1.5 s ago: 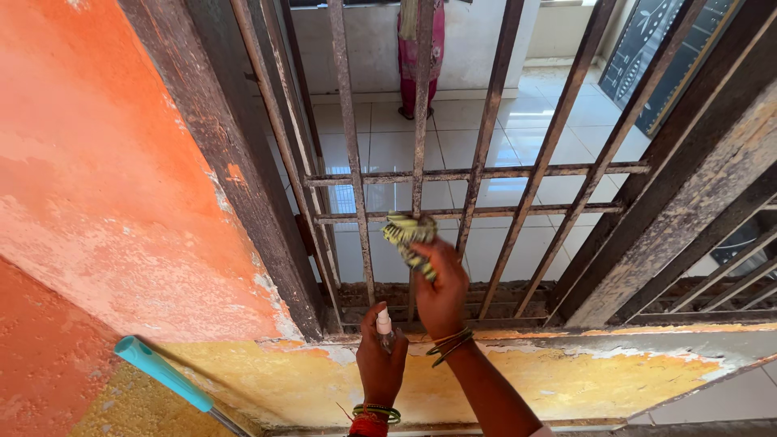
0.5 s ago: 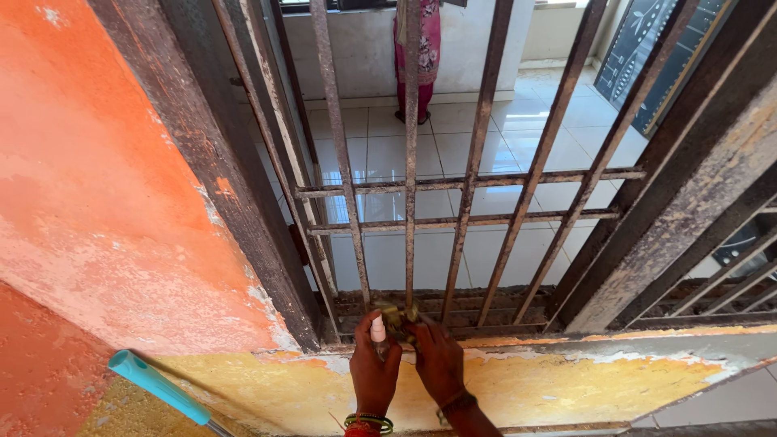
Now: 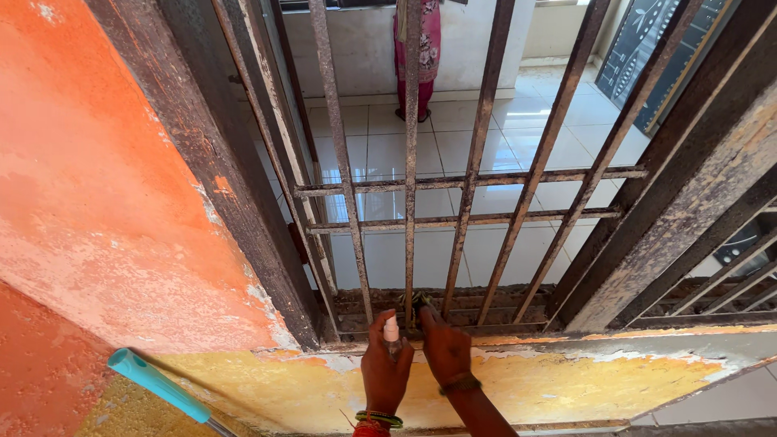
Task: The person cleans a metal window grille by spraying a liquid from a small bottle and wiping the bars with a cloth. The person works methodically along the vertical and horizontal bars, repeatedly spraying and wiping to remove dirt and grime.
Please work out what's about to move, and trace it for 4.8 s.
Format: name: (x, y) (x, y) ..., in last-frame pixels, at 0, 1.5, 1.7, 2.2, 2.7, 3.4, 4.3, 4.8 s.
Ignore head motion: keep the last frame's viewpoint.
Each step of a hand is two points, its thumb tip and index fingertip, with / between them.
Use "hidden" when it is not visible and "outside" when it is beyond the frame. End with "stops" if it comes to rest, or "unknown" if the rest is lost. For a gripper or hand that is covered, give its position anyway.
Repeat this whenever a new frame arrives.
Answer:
small clear spray bottle: (393, 344) (415, 340) (416, 339) (441, 335) (450, 335) (481, 338) (490, 337) (494, 338)
yellow and black striped cloth: (415, 305) (453, 316) (461, 295) (489, 256) (482, 324) (510, 293) (565, 247) (532, 289)
left hand: (405, 339)/(389, 311) (427, 335)/(413, 306) (429, 338)/(416, 309) (454, 335)/(439, 306) (461, 332)/(446, 303) (493, 336)/(476, 306) (502, 336)/(485, 306) (507, 338)/(489, 308)
right hand: (428, 326)/(425, 321) (471, 348)/(467, 326) (462, 312)/(461, 301) (518, 296)/(512, 266) (509, 351)/(499, 323) (526, 306)/(521, 303) (560, 270)/(570, 252) (536, 328)/(535, 303)

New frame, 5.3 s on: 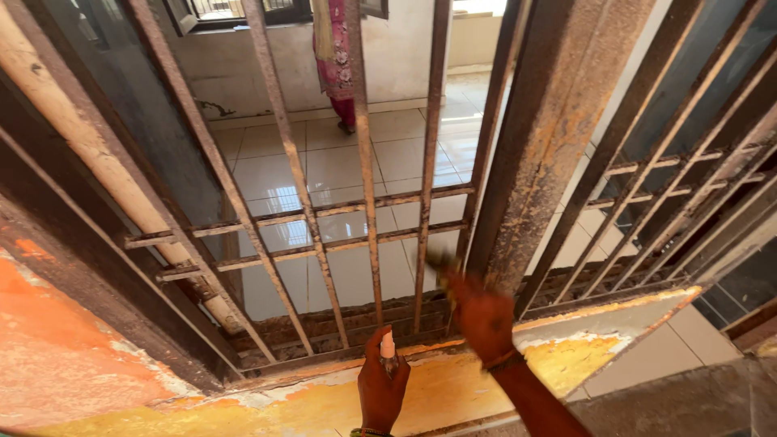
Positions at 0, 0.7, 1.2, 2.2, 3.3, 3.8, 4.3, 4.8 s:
small clear spray bottle: (388, 361) (391, 363) (409, 356) (436, 351) (464, 364) (482, 368) (465, 377) (437, 377)
yellow and black striped cloth: (444, 268) (454, 333) (454, 312) (460, 305) (473, 341) (503, 265) (471, 328) (461, 311)
left hand: (401, 356)/(384, 327) (405, 358)/(385, 329) (420, 354)/(402, 325) (446, 347)/(429, 320) (474, 354)/(455, 329) (492, 362)/(470, 336) (475, 373)/(459, 345) (442, 364)/(421, 345)
right hand: (461, 302)/(451, 272) (469, 358)/(468, 329) (456, 329)/(451, 324) (469, 338)/(459, 315) (492, 350)/(480, 333) (523, 272)/(517, 264) (491, 326)/(484, 311) (473, 327)/(464, 314)

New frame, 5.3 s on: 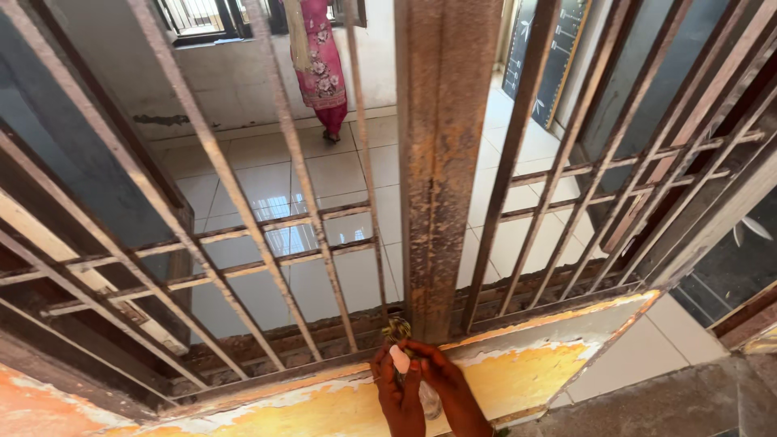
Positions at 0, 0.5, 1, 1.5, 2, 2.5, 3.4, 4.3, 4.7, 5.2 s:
small clear spray bottle: (413, 380) (481, 358) (517, 368) (560, 362) (554, 365) (542, 369) (586, 379) (565, 330) (581, 334) (588, 329)
yellow and black striped cloth: (396, 331) (428, 332) (468, 325) (460, 248) (438, 299) (441, 289) (473, 231) (450, 269) (441, 315) (476, 331)
left hand: (410, 363)/(401, 345) (423, 343)/(403, 330) (454, 343)/(458, 325) (464, 263)/(477, 239) (422, 310)/(425, 285) (443, 322)/(453, 294) (459, 267)/(469, 249) (465, 286)/(467, 268) (455, 319)/(449, 326) (471, 346)/(475, 317)
right hand: (422, 365)/(412, 347) (461, 350)/(469, 334) (502, 364)/(501, 336) (551, 343)/(535, 308) (537, 363)/(540, 300) (526, 365)/(531, 313) (583, 375)/(544, 324) (541, 334)/(537, 278) (562, 340)/(555, 283) (567, 332)/(560, 274)

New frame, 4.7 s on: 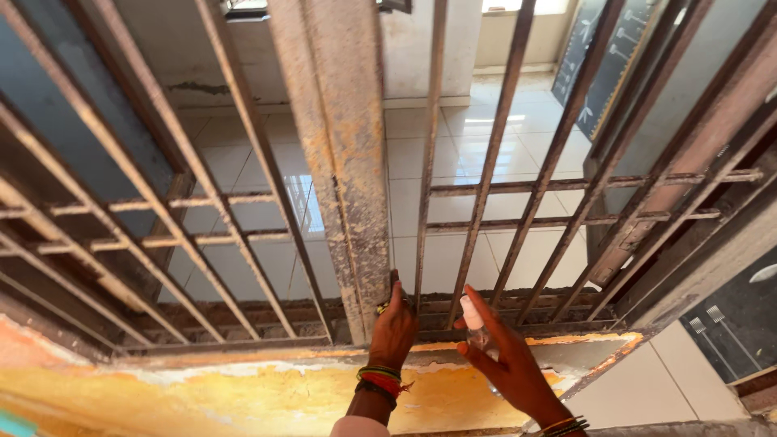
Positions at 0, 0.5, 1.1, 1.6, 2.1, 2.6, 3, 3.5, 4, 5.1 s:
small clear spray bottle: (482, 342) (489, 338) (493, 346) (472, 329) (469, 340) (484, 328) (490, 344) (499, 346) (510, 345) (514, 351)
yellow and black striped cloth: (385, 306) (406, 326) (408, 302) (414, 230) (413, 288) (416, 231) (407, 318) (430, 314) (453, 262) (438, 282)
left hand: (397, 312)/(391, 318) (400, 340)/(406, 313) (412, 328)/(403, 300) (417, 250)/(399, 217) (418, 302)/(401, 291) (423, 250)/(394, 219) (415, 334)/(401, 324) (432, 332)/(423, 304) (449, 262)/(441, 251) (427, 303)/(420, 271)
right hand: (459, 345)/(469, 288) (466, 338)/(475, 279) (468, 342)/(480, 287) (447, 328)/(460, 273) (446, 338)/(462, 286) (463, 328)/(487, 275) (465, 346)/(476, 294) (475, 345)/(488, 298) (485, 345)/(501, 297) (487, 351)/(502, 301)

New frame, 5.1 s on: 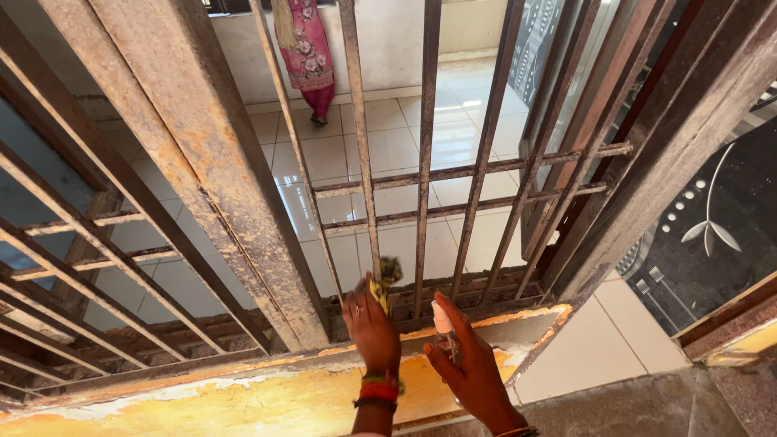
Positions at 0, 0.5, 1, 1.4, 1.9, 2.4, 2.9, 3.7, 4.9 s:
small clear spray bottle: (449, 345) (445, 345) (465, 347) (471, 342) (475, 343) (483, 340) (465, 353) (505, 379) (553, 354)
yellow and black striped cloth: (384, 283) (385, 317) (409, 316) (422, 264) (418, 315) (423, 247) (408, 315) (443, 307) (467, 255)
left hand: (374, 304)/(365, 273) (384, 335)/(374, 307) (411, 333)/(400, 309) (418, 271)/(416, 254) (417, 330)/(410, 305) (416, 251)/(421, 247) (407, 337)/(404, 315) (450, 330)/(449, 311) (471, 280)/(471, 271)
right hand: (424, 347)/(438, 297) (423, 346)/(435, 301) (439, 345)/(454, 298) (445, 342)/(459, 295) (451, 342)/(466, 292) (458, 338)/(472, 290) (439, 351)/(455, 305) (479, 369)/(505, 324) (528, 353)/(538, 304)

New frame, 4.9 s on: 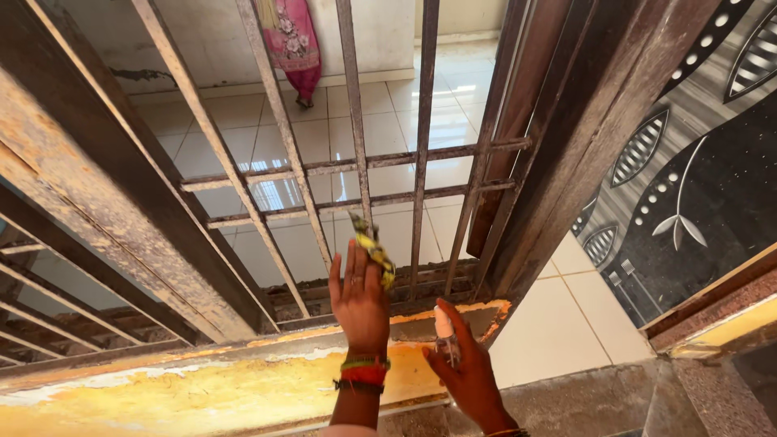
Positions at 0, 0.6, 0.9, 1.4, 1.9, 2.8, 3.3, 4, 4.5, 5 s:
small clear spray bottle: (449, 350) (450, 350) (452, 349) (477, 352) (475, 335) (485, 308) (493, 320) (506, 322) (509, 324) (515, 328)
yellow and black striped cloth: (373, 249) (379, 260) (383, 260) (402, 301) (419, 231) (424, 228) (437, 306) (462, 229) (441, 294) (452, 272)
left hand: (377, 275)/(376, 265) (368, 258)/(368, 260) (378, 260)/(380, 236) (411, 315)/(409, 303) (417, 239)/(403, 223) (414, 254)/(413, 221) (434, 319)/(434, 305) (448, 244)/(464, 228) (438, 305)/(440, 300) (452, 287)/(456, 277)
right hand: (424, 349)/(441, 299) (427, 351)/(441, 302) (428, 348)/(443, 304) (452, 348)/(467, 306) (453, 336)/(470, 287) (462, 309)/(475, 264) (469, 316)/(482, 273) (483, 321)/(496, 277) (484, 323)/(499, 280) (492, 326)/(506, 280)

